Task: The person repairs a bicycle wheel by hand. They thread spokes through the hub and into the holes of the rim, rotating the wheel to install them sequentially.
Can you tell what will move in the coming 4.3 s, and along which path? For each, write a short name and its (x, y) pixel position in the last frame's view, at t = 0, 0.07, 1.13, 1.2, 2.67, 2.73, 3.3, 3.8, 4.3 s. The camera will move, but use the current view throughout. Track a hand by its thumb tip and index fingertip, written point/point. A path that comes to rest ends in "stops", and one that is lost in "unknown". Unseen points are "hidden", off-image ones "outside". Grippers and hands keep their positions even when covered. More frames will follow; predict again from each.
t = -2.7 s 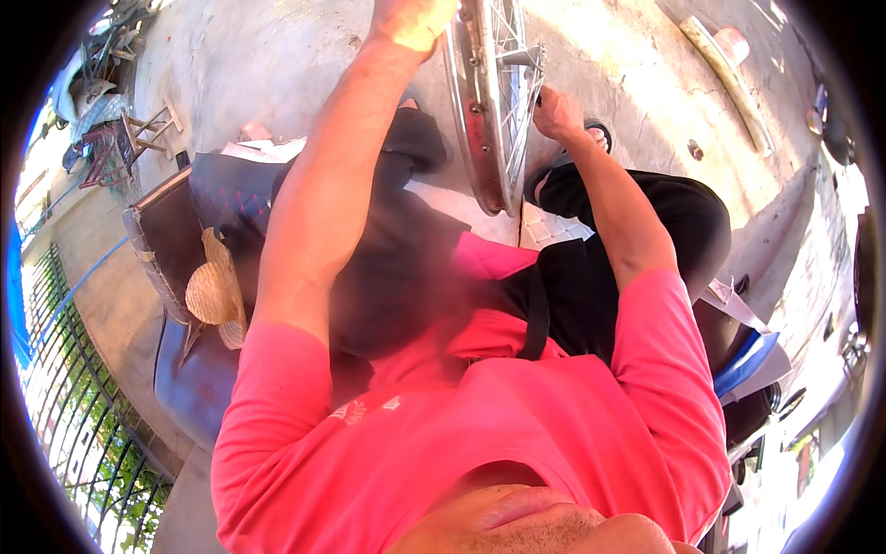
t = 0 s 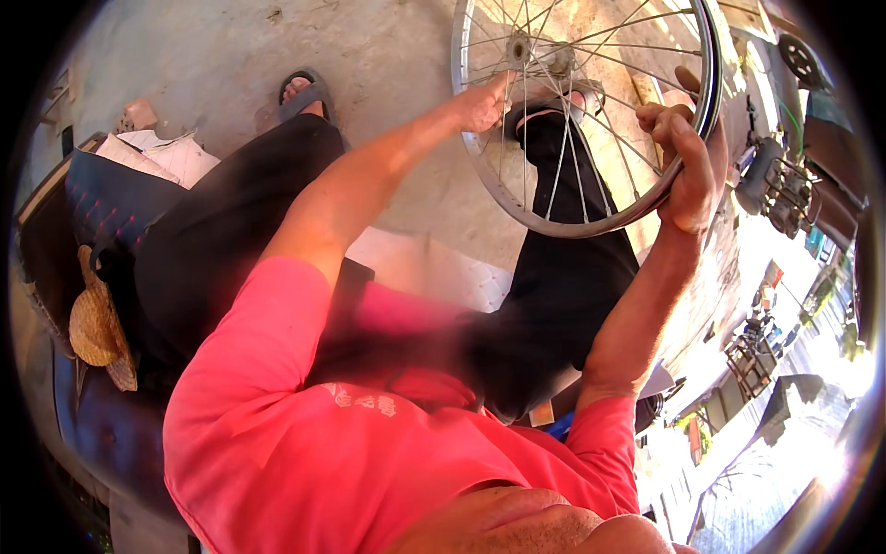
left hand: (510, 107)/(516, 72) (508, 105)/(515, 69) (523, 114)/(519, 115) (524, 113)/(522, 116) (503, 135)/(509, 127) (504, 135)/(508, 126) (518, 145)/(523, 147) (508, 126)/(512, 142) (509, 126)/(509, 142)
right hand: (681, 116)/(677, 79) (680, 114)/(675, 79) (676, 123)/(672, 80) (677, 123)/(672, 80) (677, 126)/(664, 103) (677, 127)/(665, 105) (677, 125)/(666, 102) (687, 111)/(672, 76) (610, 107)/(588, 101)

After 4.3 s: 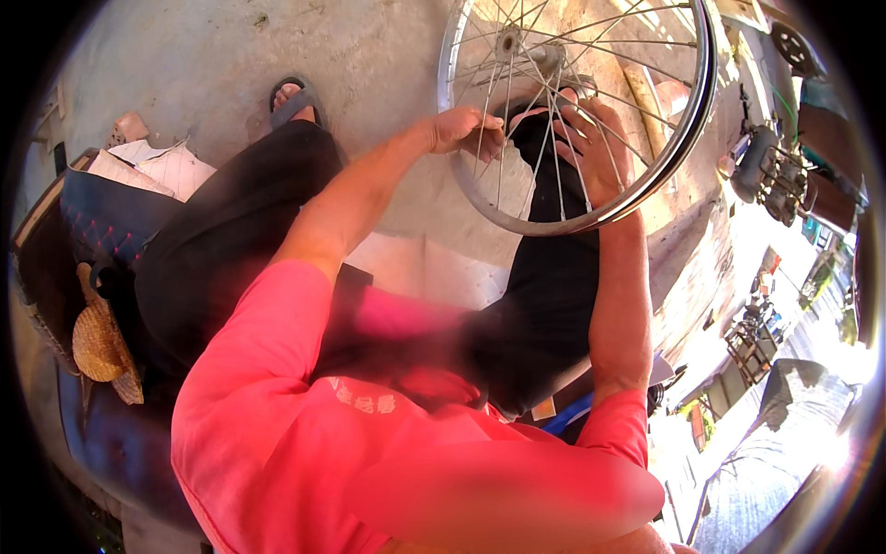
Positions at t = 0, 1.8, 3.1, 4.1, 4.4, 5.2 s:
silver spoked bicycle wheel: (570, 75) (563, 66) (576, 75) (582, 79) (580, 79) (571, 40)
thin metal spoke: (486, 108) (512, 98) (534, 97) (537, 115) (535, 115) (550, 81)
left hand: (500, 123)/(500, 140) (509, 106)/(525, 126) (528, 108)/(528, 152) (531, 138)/(520, 170) (527, 137)/(519, 169) (556, 96)/(559, 128)
right hand: (601, 104)/(579, 97) (535, 122)/(525, 107) (553, 129)/(545, 107) (562, 135)/(556, 109) (555, 126)/(557, 108) (555, 160)/(589, 145)

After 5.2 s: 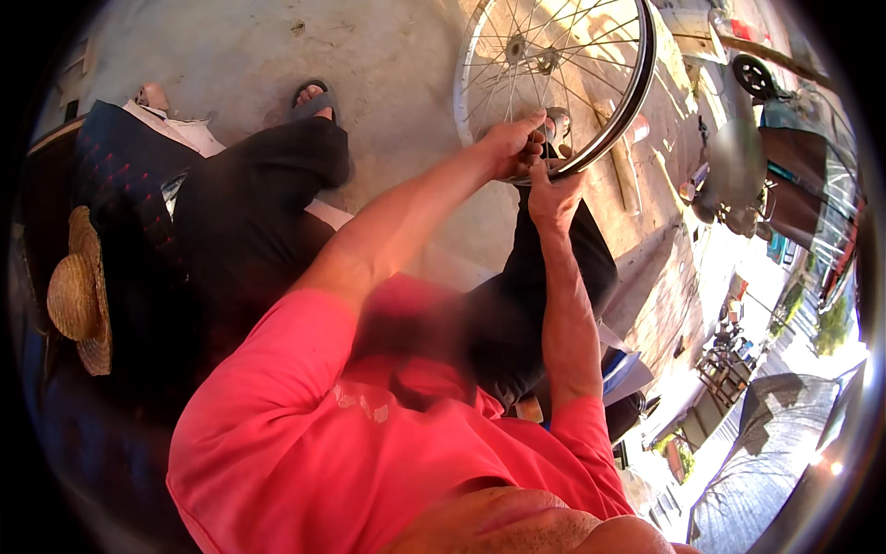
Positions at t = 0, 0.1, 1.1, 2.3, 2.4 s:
silver spoked bicycle wheel: (554, 66) (553, 65) (502, 54) (510, 74) (498, 72)
thin metal spoke: (536, 100) (535, 98) (486, 70) hidden hidden
left hand: (541, 111)/(542, 138) (542, 112)/(538, 139) (476, 80)/(466, 82) outside outside
right hand: (540, 159)/(567, 149) (543, 160)/(569, 150) (531, 174)/(549, 162) (453, 190)/(472, 170) (437, 201)/(454, 173)

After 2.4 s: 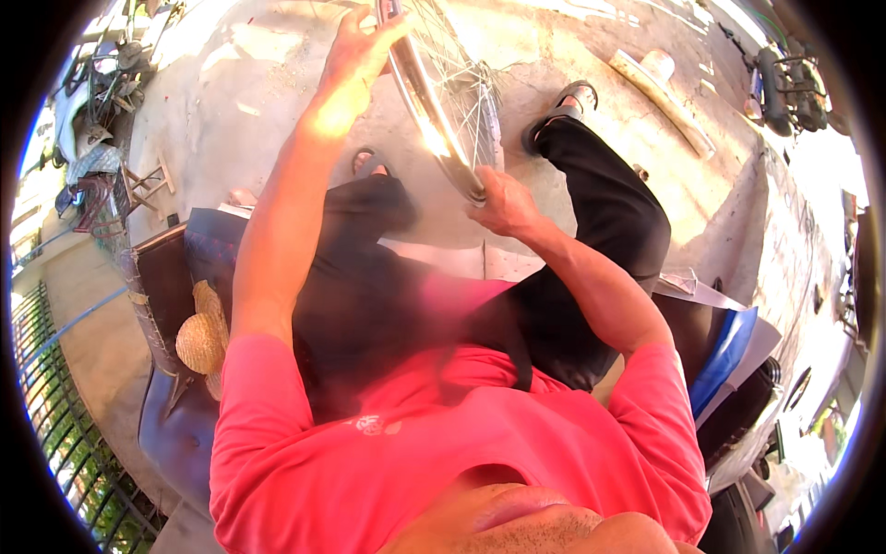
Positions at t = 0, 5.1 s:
silver spoked bicycle wheel: (446, 83) (467, 97)
left hand: (403, 20)/(385, 16) (397, 73)/(408, 67)
right hand: (471, 207)/(479, 178) (548, 35)/(542, 40)

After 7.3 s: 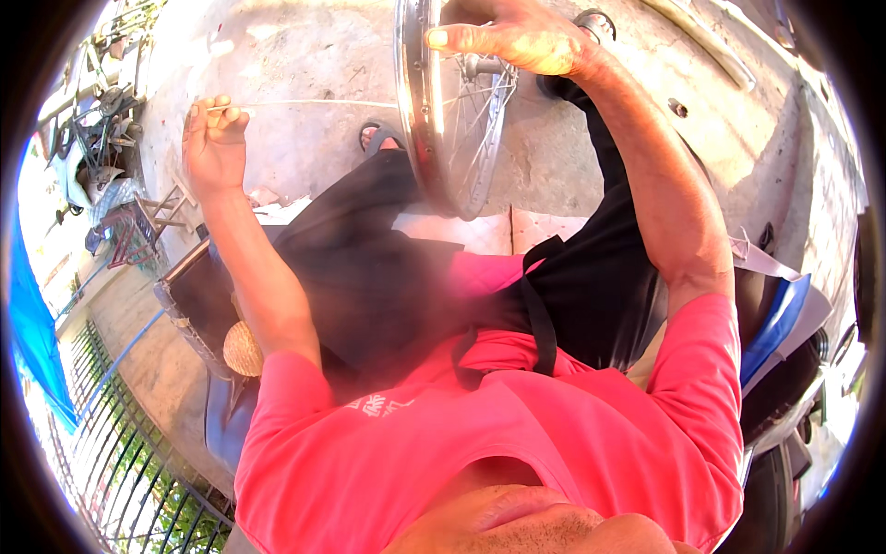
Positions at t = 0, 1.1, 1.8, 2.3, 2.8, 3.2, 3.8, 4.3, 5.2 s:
thin metal spoke: (325, 101) (372, 76) (373, 80) (374, 81) hidden hidden hidden hidden (401, 75)
left hand: (193, 112)/(208, 104) (340, 78)/(350, 78) (349, 80)/(355, 80) (353, 80)/(361, 81) (370, 84)/(376, 89) (368, 77)/(372, 85) (367, 78)/(379, 82) (375, 86)/(387, 89) (378, 71)/(386, 80)

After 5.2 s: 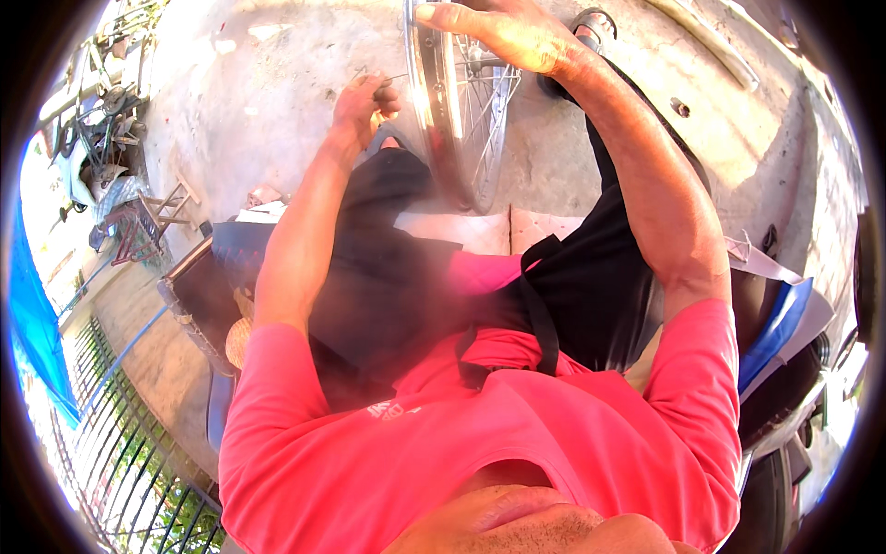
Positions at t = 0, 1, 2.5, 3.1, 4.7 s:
silver spoked bicycle wheel: (461, 72) (483, 71) (465, 78) (452, 78) (409, 90)
thin metal spoke: (401, 75) (377, 62) hidden hidden (529, 55)
left hand: (378, 72)/(386, 81) (319, 73)/(326, 83) (411, 75)/(421, 83) outside (336, 30)/(329, 17)
right hand: (425, 9)/(432, 4) (442, 1)/outside (419, 5)/(440, 19) (411, 31)/(411, 22) (581, 49)/(565, 46)

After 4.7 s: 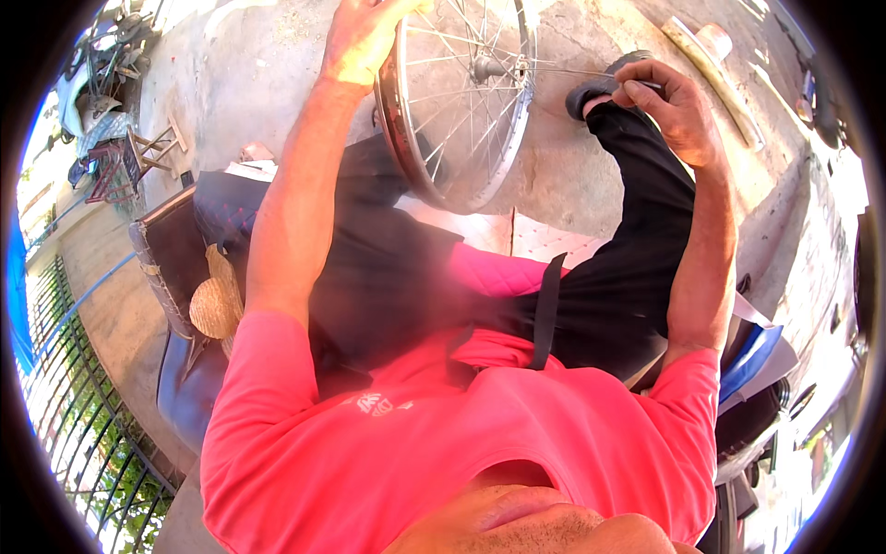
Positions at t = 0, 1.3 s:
silver spoked bicycle wheel: (460, 72) (512, 97)
thin metal spoke: (581, 72) (590, 54)
left hand: outside (523, 172)/(511, 127)
right hand: (633, 81)/(616, 73) (543, 96)/(548, 108)

